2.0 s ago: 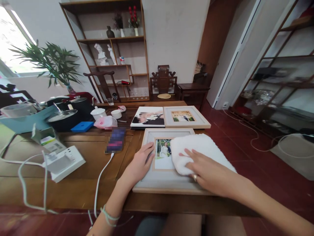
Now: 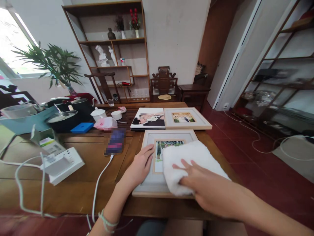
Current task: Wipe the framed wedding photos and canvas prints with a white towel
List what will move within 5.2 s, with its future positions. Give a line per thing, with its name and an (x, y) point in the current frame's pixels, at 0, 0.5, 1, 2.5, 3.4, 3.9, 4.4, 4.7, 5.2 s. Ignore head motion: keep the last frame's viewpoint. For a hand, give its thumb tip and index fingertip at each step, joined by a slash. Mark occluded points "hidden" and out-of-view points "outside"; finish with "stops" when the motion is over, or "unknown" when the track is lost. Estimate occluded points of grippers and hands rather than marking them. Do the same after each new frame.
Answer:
white towel: (192, 167) (182, 140) (186, 181) (204, 134) (197, 137) (196, 151) (190, 146) (192, 182) (185, 131)
right hand: (199, 189)/(178, 186) (185, 155)/(169, 150) (194, 215)/(169, 207) (205, 136)/(201, 136) (204, 149)/(193, 153) (202, 169)/(183, 163) (192, 161)/(179, 160) (210, 210)/(178, 199) (185, 143)/(173, 139)

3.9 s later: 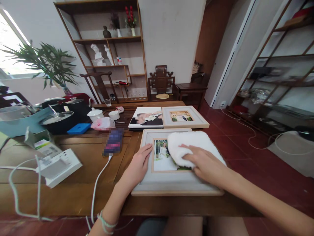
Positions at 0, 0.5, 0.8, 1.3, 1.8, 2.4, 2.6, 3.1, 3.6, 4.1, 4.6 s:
white towel: (194, 149) (188, 144) (191, 179) (183, 130) (193, 177) (178, 133) (183, 153) (181, 140) (183, 154) (176, 147) (176, 157)
right hand: (200, 167)/(181, 161) (191, 159)/(178, 159) (208, 206)/(177, 197) (184, 141)/(172, 138) (204, 204)/(177, 200) (178, 147)/(166, 144) (188, 172)/(173, 171) (184, 159)/(171, 154) (184, 172)/(169, 170) (180, 165)/(165, 161) (177, 175)/(164, 174)

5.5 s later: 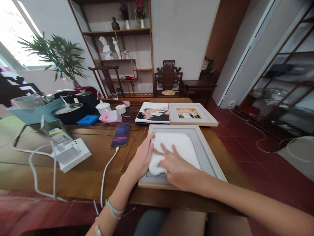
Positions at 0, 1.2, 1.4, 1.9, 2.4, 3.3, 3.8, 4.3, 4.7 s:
white towel: (173, 152) (160, 118) (163, 127) (211, 115) (193, 140) (193, 129) (192, 163) (188, 133) (188, 171)
left hand: (153, 144)/(155, 134) (158, 150)/(163, 144) stops
right hand: (172, 172)/(160, 174) (162, 131)/(155, 132) (170, 137)/(157, 137) (218, 125)/(206, 122) (197, 156)/(185, 154) (189, 142)/(178, 136) (197, 186)/(174, 176) (187, 148)/(174, 144) (199, 200)/(171, 192)

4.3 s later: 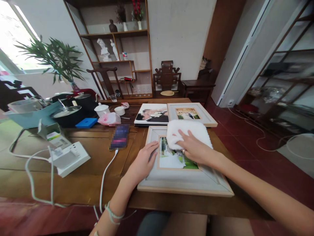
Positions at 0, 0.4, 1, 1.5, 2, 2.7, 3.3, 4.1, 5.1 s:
white towel: (188, 134) (188, 173) (184, 133) (187, 167) (183, 134) (184, 140) (188, 173) (173, 162) (203, 98)
left hand: (157, 152)/(161, 145) (157, 152)/(161, 145) (157, 152)/(162, 145) (157, 152)/(162, 146) (157, 152)/(162, 145) (157, 153)/(161, 144) (155, 152)/(159, 142) (154, 148)/(151, 132) (159, 152)/(163, 145)
right hand: (187, 149)/(174, 145) (200, 204)/(171, 195) (184, 148)/(172, 144) (193, 197)/(169, 186) (184, 150)/(171, 146) (184, 157)/(171, 151) (192, 196)/(173, 196) (174, 185)/(160, 185) (199, 121)/(189, 121)

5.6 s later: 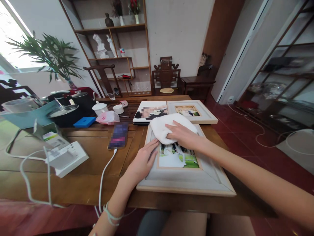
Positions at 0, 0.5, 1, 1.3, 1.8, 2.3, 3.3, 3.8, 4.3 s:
white towel: (172, 128) (207, 118) (198, 135) (201, 144) (204, 140) (206, 147) (197, 154) (194, 138) (190, 154)
right hand: (179, 136)/(168, 140) (217, 128)/(203, 129) (203, 149)/(189, 145) (210, 160)/(192, 153) (206, 156)/(190, 153) (211, 165)/(194, 157) (198, 174)/(181, 165) (194, 154)/(180, 150) (194, 175)/(175, 166)

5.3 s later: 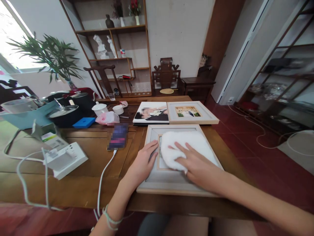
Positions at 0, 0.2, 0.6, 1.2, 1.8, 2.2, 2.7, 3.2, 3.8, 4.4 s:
white towel: (186, 150) (182, 129) (194, 170) (176, 131) (178, 163) (220, 162) (196, 104) (164, 127) (201, 131) (213, 155)
left hand: (157, 152)/(161, 145) (157, 153)/(161, 145) (157, 152)/(160, 144) (156, 149)/(158, 139) (156, 149)/(155, 136) (159, 153)/(162, 146) stops
right hand: (190, 169)/(172, 163) (183, 143)/(169, 139) (201, 194)/(176, 192) (175, 146)/(160, 140) (184, 186)/(165, 190) (233, 189)/(210, 193) (200, 118)/(196, 117) (167, 136)/(159, 138) (215, 142)/(198, 143) (215, 172)/(196, 166)

